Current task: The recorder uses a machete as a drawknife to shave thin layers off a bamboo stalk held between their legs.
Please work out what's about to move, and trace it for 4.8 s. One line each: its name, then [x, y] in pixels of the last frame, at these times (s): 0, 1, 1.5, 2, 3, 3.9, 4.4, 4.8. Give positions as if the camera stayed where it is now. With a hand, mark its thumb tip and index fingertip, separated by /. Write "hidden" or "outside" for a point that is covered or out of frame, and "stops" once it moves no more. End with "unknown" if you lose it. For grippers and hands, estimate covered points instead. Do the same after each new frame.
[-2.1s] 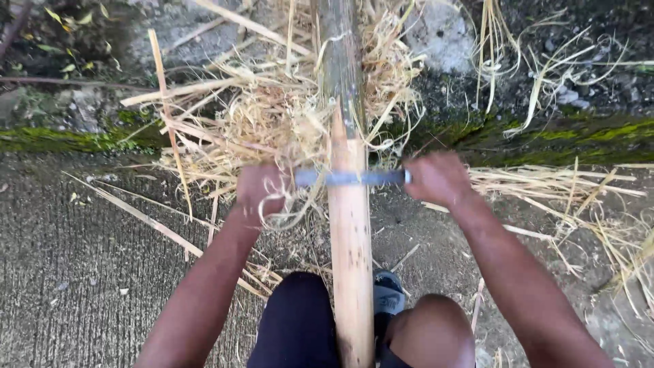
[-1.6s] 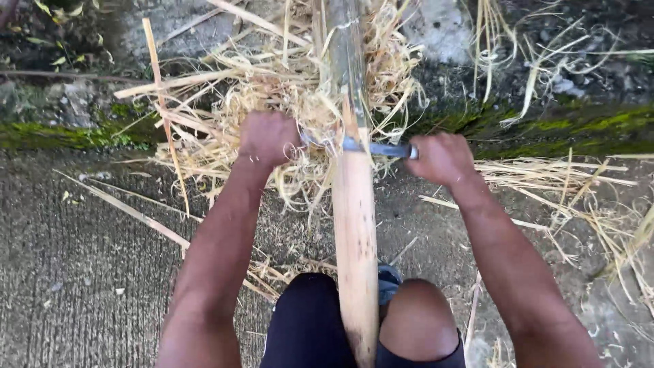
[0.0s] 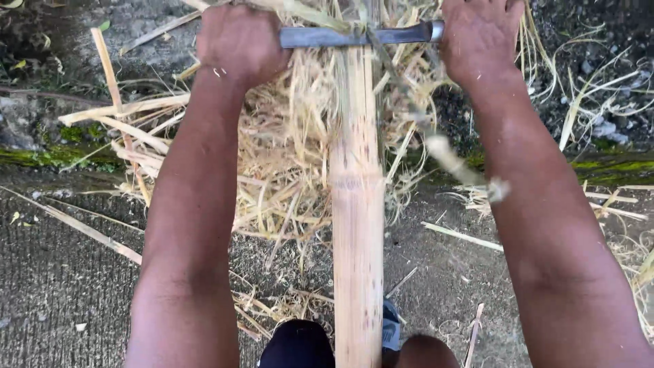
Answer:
machete with steel blade: [358, 37] [370, 232] [363, 313] [365, 170] [361, 80] [370, 111] [377, 249] [376, 133]
left hand: [283, 45]/[270, 39] [296, 237]/[287, 233] [294, 295]/[285, 296] [287, 166]/[280, 174] [286, 81]/[279, 75] [298, 106]/[285, 90] [307, 228]/[298, 238] [312, 126]/[287, 120]
right hand: [456, 32]/[449, 3] [442, 216]/[452, 190] [421, 291]/[436, 300] [440, 178]/[438, 173] [438, 92]/[440, 91] [438, 122]/[441, 131] [437, 229]/[437, 236] [437, 148]/[442, 159]

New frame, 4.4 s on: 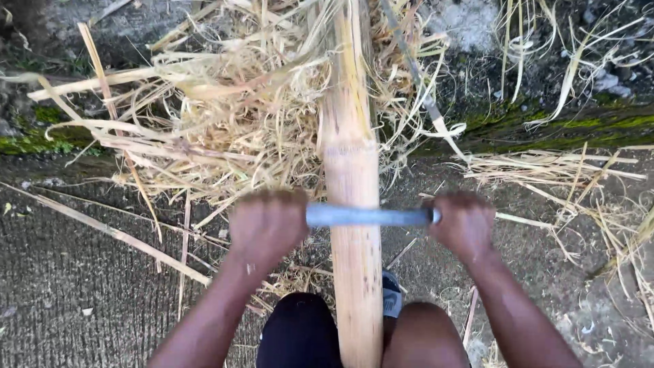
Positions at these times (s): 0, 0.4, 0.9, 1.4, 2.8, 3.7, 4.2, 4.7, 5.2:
machete with steel blade: [370, 217] [364, 96] [374, 205] [381, 191] outside [361, 220] [353, 192] [356, 278] [358, 245]
left hand: [297, 199]/[287, 209] [294, 90]/[267, 85] [304, 185]/[294, 192] [308, 172]/[299, 177] outside [296, 206]/[278, 219] [281, 182]/[267, 192] [290, 265]/[280, 269] [289, 235]/[279, 246]
right hand: [431, 195]/[431, 202] [429, 110]/[434, 121] [426, 200]/[422, 198] [432, 193]/[432, 197] outside [426, 203]/[436, 205] [428, 180]/[430, 187] [423, 261]/[429, 260] [422, 240]/[429, 241]

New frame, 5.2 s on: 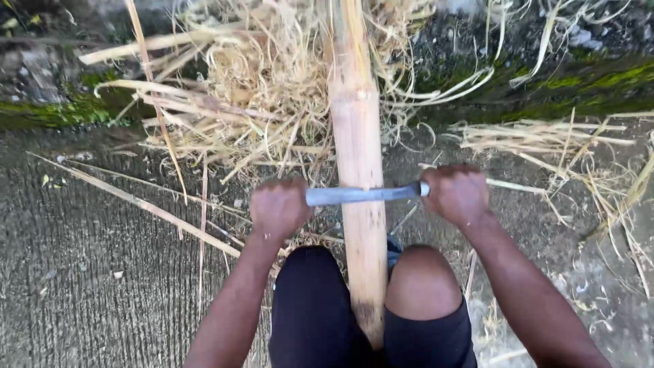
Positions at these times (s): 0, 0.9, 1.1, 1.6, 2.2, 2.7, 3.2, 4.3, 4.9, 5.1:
machete with steel blade: [365, 194] [347, 7] [351, 66] [371, 142] [373, 171] [370, 93] [369, 203] [372, 214] [365, 72] [362, 49]
left hand: [304, 187]/[296, 197] [273, 17]/[274, 26] [292, 79]/[273, 81] [319, 157]/[305, 162] [314, 193]/[305, 183] [308, 106]/[299, 105] [311, 221]/[306, 222] [315, 230]/[311, 230] [307, 92]/[290, 96] [288, 66]/[283, 79]
right hand: [422, 188]/[428, 188] [422, 6]/[421, 11] [421, 53]/[431, 60] [441, 106]/[446, 114] [436, 150]/[439, 143] [441, 64]/[451, 73] [430, 168]/[438, 176] [422, 192]/[425, 185] [429, 46]/[442, 54] [424, 33]/[437, 41]

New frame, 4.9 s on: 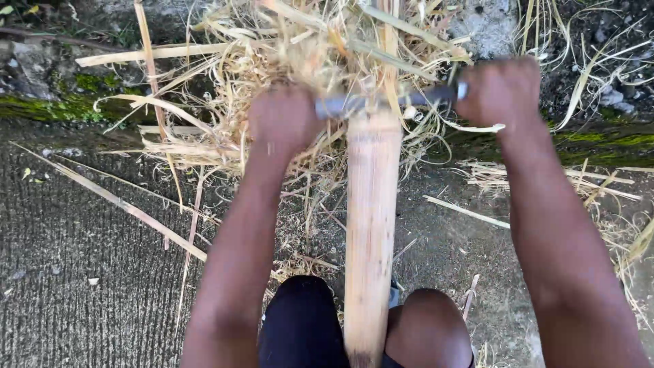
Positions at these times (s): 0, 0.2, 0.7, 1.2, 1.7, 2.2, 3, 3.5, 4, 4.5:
machete with steel blade: [387, 100] [387, 77] [386, 201] [376, 92] [374, 278] [384, 91] [366, 240] [348, 134] [360, 152] [358, 243]
partly peeled bamboo stalk: [373, 164] [373, 164] [373, 164] [373, 164] [373, 164] [373, 164] [373, 164] [345, 171] stops
left hand: [322, 115]/[302, 116] [305, 84]/[297, 97] [327, 197]/[313, 206] [318, 97]/[297, 107] [313, 271]/[305, 275] [325, 103]/[298, 99] [303, 233]/[293, 240] [272, 126]/[266, 128] [290, 143]/[275, 157] [291, 230]/[282, 239]
right hand: [460, 82]/[472, 92] [455, 67]/[468, 77] [459, 181]/[473, 186] [454, 86]/[459, 81] [426, 266]/[430, 265] [461, 103]/[461, 96] [428, 221]/[436, 229] [422, 128]/[427, 136] [430, 141]/[442, 156] [423, 233]/[430, 238]

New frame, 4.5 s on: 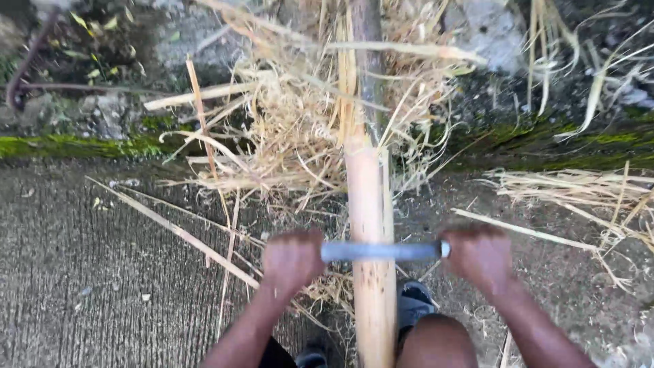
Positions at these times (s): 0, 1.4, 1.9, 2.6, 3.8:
machete with steel blade: [382, 251] [367, 69] [385, 264] [373, 221] [377, 296]
partly peeled bamboo stalk: [368, 178] [368, 178] [368, 178] [368, 178] [358, 187]
left hand: [318, 240]/[310, 250] [299, 75]/[288, 85] [334, 259]/[317, 258] [316, 221]/[303, 221] [312, 272]/[307, 266]
right hand: [447, 240]/[454, 245] [432, 75]/[447, 76] [446, 248]/[452, 253] [444, 209]/[451, 216] [438, 283]/[445, 284]

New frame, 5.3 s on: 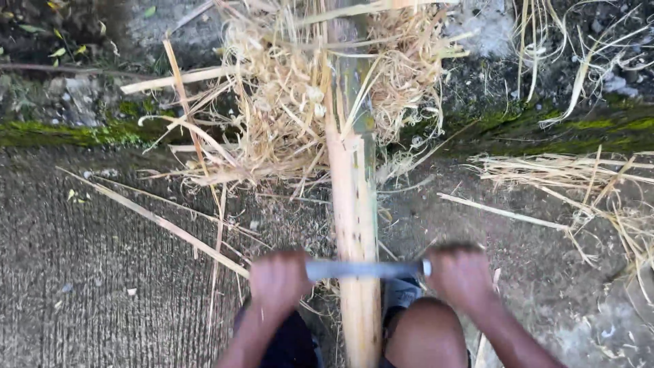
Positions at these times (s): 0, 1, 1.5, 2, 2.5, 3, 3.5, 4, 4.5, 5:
machete with steel blade: [366, 269] [358, 174] [363, 203] [368, 242] [341, 21] [363, 249] [355, 51] [374, 273] [361, 102] [376, 270]
left hand: [306, 255]/[298, 267] [297, 175]/[289, 176] [299, 199]/[289, 204] [303, 238]/[292, 244] [272, 24]/[258, 28] [305, 238]/[293, 249] [280, 47]/[276, 42] [315, 259]/[301, 275] [297, 113]/[290, 112] [324, 268]/[308, 272]
right hand: [435, 263]/[429, 259] [420, 181]/[434, 180] [428, 193]/[437, 197] [432, 227]/[439, 229] [418, 30]/[415, 17] [433, 234]/[440, 243] [417, 63]/[419, 56] [438, 259]/[441, 260] [425, 99]/[441, 102] [436, 245]/[442, 250]

